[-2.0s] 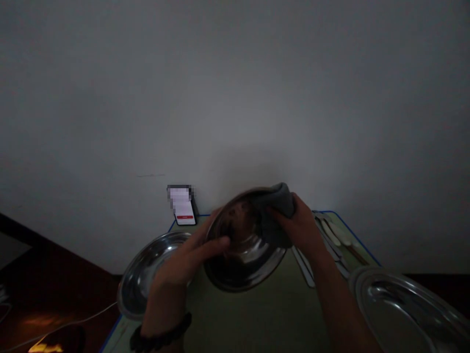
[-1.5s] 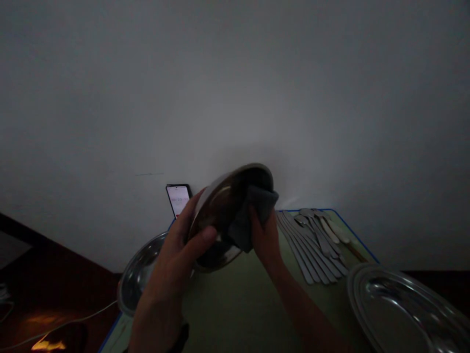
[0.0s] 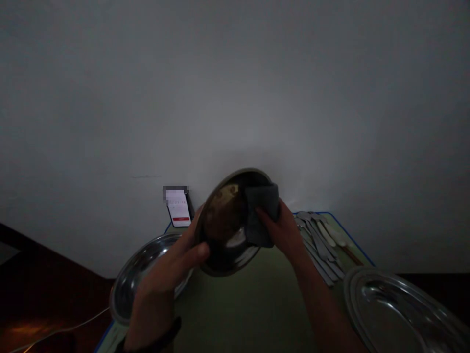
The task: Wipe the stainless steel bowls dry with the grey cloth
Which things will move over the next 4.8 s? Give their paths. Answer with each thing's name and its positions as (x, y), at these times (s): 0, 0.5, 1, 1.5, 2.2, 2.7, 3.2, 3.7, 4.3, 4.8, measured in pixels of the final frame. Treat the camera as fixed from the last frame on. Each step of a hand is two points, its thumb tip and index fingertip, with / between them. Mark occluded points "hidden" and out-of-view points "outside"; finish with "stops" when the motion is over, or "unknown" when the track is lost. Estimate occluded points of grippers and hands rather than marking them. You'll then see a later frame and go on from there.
stainless steel bowl: (235, 222) (237, 229) (232, 230) (240, 221) (232, 230) (235, 253) (235, 209) (239, 272) (231, 199) (233, 216)
grey cloth: (261, 213) (268, 202) (259, 210) (272, 204) (261, 209) (261, 215) (264, 220) (254, 221) (256, 215) (265, 208)
left hand: (215, 244)/(224, 214) (224, 226)/(227, 207) (210, 225)/(218, 218) (225, 229)/(223, 209) (212, 230)/(218, 217) (225, 237)/(230, 217) (201, 211)/(208, 198) (232, 250)/(241, 227) (216, 214)/(211, 197) (198, 216)/(211, 199)
right hand: (257, 208)/(261, 203) (262, 204)/(267, 202) (257, 213)/(263, 206) (268, 198)/(268, 204) (258, 211)/(266, 207) (254, 211)/(263, 207) (258, 210)/(262, 200) (257, 224)/(259, 220) (255, 208)/(262, 197) (265, 199)/(272, 199)

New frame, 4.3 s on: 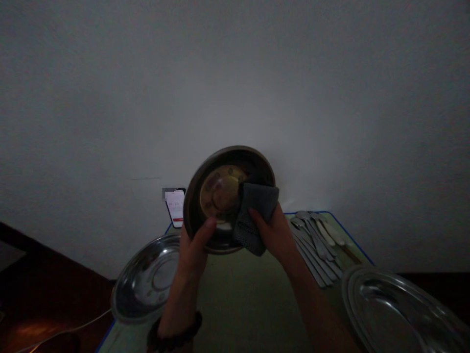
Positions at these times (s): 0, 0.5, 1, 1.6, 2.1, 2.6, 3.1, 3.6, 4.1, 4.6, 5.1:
stainless steel bowl: (228, 199) (230, 216) (230, 227) (242, 203) (233, 230) (222, 231) (231, 222) (223, 202) (239, 219) (225, 238) (220, 209)
grey cloth: (254, 215) (262, 208) (261, 222) (272, 209) (260, 214) (243, 221) (255, 206) (225, 222) (247, 223) (234, 226) (244, 219)
left hand: (213, 215)/(209, 198) (195, 216)/(209, 199) (194, 203)/(194, 190) (232, 222)/(225, 198) (229, 224)/(229, 230) (215, 213)/(214, 230) (205, 204)/(208, 224) (199, 203)/(215, 201) (241, 211)/(236, 240) (224, 207)/(227, 233) (184, 210)/(200, 196)
right hand: (253, 208)/(260, 197) (262, 199)/(270, 199) (259, 212)/(260, 206) (271, 201)/(274, 198) unknown

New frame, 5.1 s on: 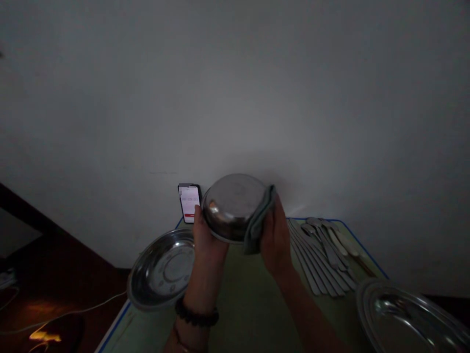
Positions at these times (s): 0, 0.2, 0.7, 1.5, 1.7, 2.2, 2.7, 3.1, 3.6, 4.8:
stainless steel bowl: (235, 207) (239, 196) (255, 208) (246, 235) (254, 229) (245, 193) (267, 199) (249, 198) (260, 216) hidden
grey cloth: (259, 219) (248, 216) (287, 209) (251, 227) (274, 216) (263, 210) (274, 209) (277, 215) (292, 206) (278, 214)
left hand: (201, 204)/(217, 193) (212, 203)/(229, 191) (225, 199)/(240, 204) (243, 207)/(248, 223) (229, 198)/(236, 215) (224, 198)/(239, 187) (257, 208)/(267, 214) (220, 203)/(229, 190) (234, 202)/(243, 210) unknown
right hand: (268, 212)/(270, 192) (245, 222)/(265, 194) (291, 203)/(285, 195) (257, 222)/(252, 199) (280, 209)/(273, 194) (260, 216)/(280, 189) (265, 215)/(286, 189) (275, 218)/(286, 197) (295, 202)/(289, 198) (283, 212)/(290, 195)

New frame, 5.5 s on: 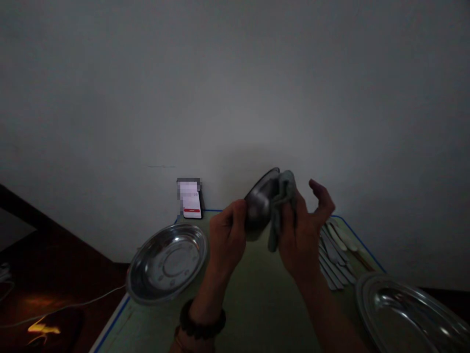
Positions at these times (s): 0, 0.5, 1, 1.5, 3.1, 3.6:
stainless steel bowl: (261, 203) (257, 225) (256, 228) (232, 201) (238, 202) (252, 214)
grey cloth: (283, 206) (266, 204) (265, 205) (260, 208) (269, 207) (270, 206)
left hand: (243, 200)/(239, 229) (246, 203)/(237, 235) (244, 202)/(235, 235) (201, 195)/(213, 185) (214, 200)/(220, 191) (225, 194)/(233, 206)
right hand: (283, 208)/(283, 184) (264, 225)/(267, 192) (266, 224)/(265, 194) (259, 221)/(274, 189) (265, 217)/(278, 183) (273, 213)/(281, 184)

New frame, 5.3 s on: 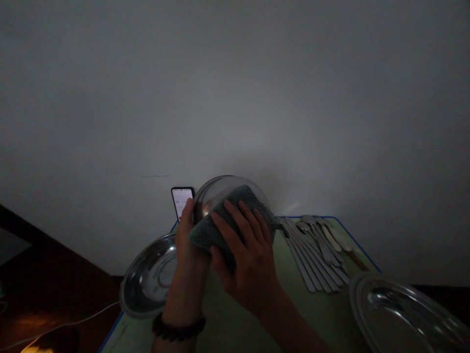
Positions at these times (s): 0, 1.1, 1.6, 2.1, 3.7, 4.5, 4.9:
stainless steel bowl: (229, 204) (234, 236) (241, 221) (247, 216) (236, 213) (250, 214) (229, 201)
grey cloth: (231, 223) (241, 224) (269, 214) (278, 221) (308, 208) (242, 241) (239, 227)
left hand: (194, 199)/(206, 201) (226, 218)/(224, 223) (207, 210)/(222, 212) (253, 248)/(243, 239) (216, 203)/(216, 198) (227, 206)/(228, 188) (204, 200)/(202, 182)
right hand: (215, 250)/(212, 217) (226, 245)/(234, 209) (270, 216)/(272, 186) (278, 213)/(286, 187) (306, 208)/(305, 194) (230, 245)/(224, 214) (236, 244)/(223, 229)

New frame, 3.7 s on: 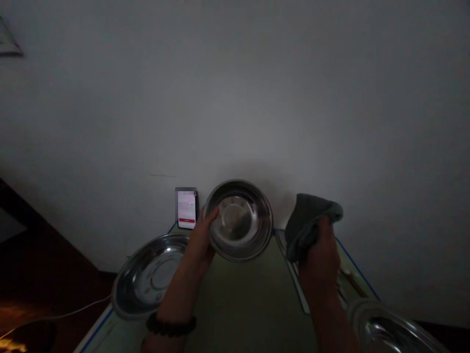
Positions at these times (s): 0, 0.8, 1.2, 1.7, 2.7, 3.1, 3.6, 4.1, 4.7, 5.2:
stainless steel bowl: (239, 220) (254, 223) (235, 207) (231, 209) (275, 247) (306, 272) (281, 262) (265, 244) (275, 264) outside
grey cloth: (310, 224) (241, 249) (239, 235) (275, 213) (281, 295) stops
stack of nested steel bowls: (399, 334) (399, 334) (399, 334) (399, 334) (399, 334) outside outside (279, 236) (283, 260) (405, 352)
left hand: (221, 208)/(221, 202) (233, 212)/(235, 194) (212, 203)/(211, 186) (215, 205)/(211, 184) (260, 221)/(258, 213) (291, 242)/(287, 228) (271, 233)/(268, 217) (235, 210)/(249, 210) (259, 223)/(260, 216) (336, 302)/(322, 305)
right hand: (310, 223)/(309, 209) (232, 251)/(228, 219) (237, 252)/(225, 234) (274, 226)/(269, 212) (323, 237)/(307, 233) (400, 333)/(404, 319) (394, 345)/(377, 332) (298, 223)/(296, 222) (291, 238)/(292, 239) (382, 296)/(390, 297)

